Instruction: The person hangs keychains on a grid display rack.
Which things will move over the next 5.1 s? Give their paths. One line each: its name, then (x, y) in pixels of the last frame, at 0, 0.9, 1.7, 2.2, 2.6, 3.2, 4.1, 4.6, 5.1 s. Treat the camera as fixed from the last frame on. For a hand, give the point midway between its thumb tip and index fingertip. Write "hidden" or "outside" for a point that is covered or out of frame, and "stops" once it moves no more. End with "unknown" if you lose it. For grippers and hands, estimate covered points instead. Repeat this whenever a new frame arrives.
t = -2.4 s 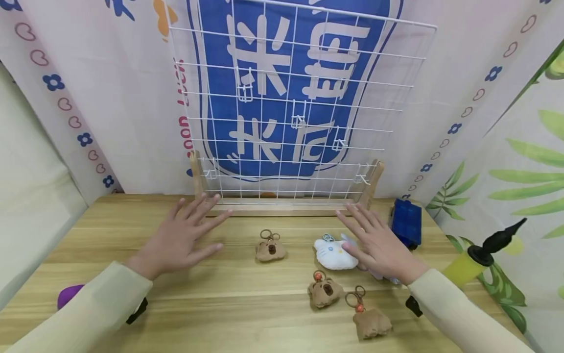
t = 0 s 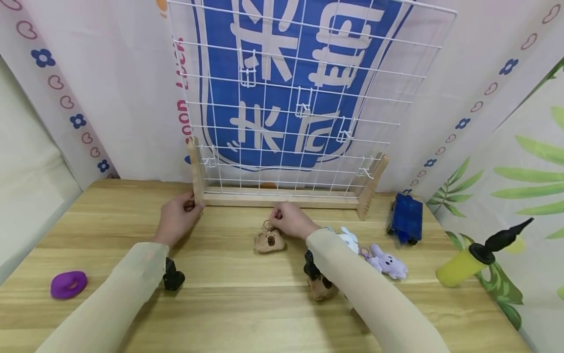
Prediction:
brown capybara plush keychain: (270, 242) (252, 234) (225, 200) (211, 195) (204, 192) (206, 191) stops
right hand: (264, 221) (246, 206) (220, 177) (210, 167) (205, 166) (208, 169) (247, 183) (302, 202) (326, 223)

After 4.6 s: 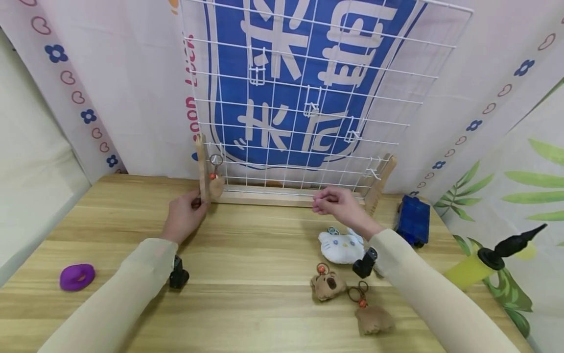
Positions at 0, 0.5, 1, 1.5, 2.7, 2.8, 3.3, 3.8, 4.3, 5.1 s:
white cat plush keychain: (341, 248) (341, 248) (341, 248) (341, 248) (341, 252) (341, 252) (340, 252) (342, 252) (335, 252) (279, 194)
right hand: (307, 201) (331, 223) (331, 233) (328, 233) (321, 229) (321, 230) (322, 231) (319, 227) (314, 214) (276, 160)

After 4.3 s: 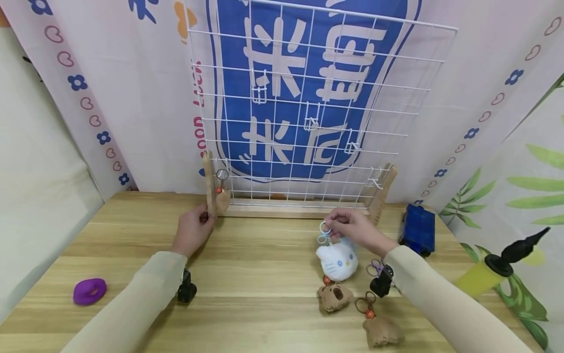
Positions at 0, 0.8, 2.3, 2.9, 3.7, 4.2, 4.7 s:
white cat plush keychain: (337, 259) (282, 203) (256, 138) stops
right hand: (318, 224) (279, 172) (258, 95) (257, 97) (267, 106) (291, 164) (314, 245)

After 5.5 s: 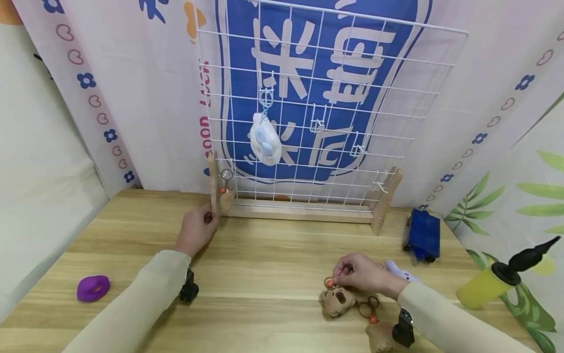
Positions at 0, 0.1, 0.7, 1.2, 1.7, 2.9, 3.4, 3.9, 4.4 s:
brown capybara plush keychain: (337, 300) (337, 300) (337, 301) (339, 302) (337, 300) (334, 286) (328, 242) (320, 200) (314, 161)
right hand: (325, 280) (326, 281) (326, 282) (327, 278) (327, 275) (333, 257) (330, 221) (327, 171) (323, 133)

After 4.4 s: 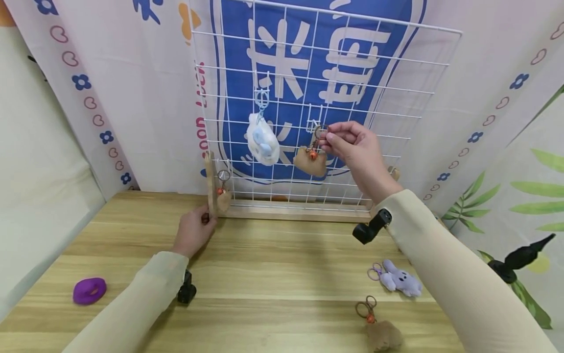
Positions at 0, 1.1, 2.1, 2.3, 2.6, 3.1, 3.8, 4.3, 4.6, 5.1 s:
right hand: (319, 133) (313, 131) (333, 164) (337, 193) (342, 236) (347, 297) (355, 305) (356, 307) (355, 309) (355, 301)

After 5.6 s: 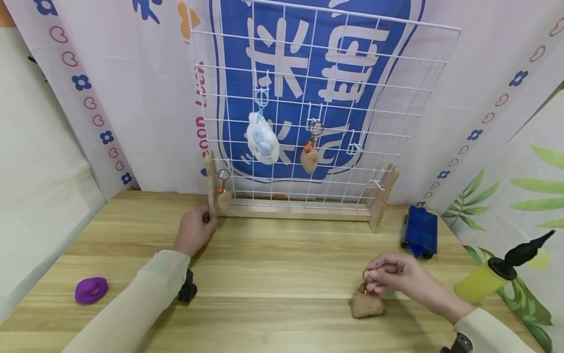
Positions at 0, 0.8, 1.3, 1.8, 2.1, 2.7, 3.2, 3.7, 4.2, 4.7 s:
brown capybara plush keychain: (367, 303) (360, 222) (356, 193) (353, 177) stops
right hand: (362, 271) (367, 202) (364, 168) (361, 154) (359, 153) (354, 155) (355, 154) (366, 171) (366, 234) (367, 265)

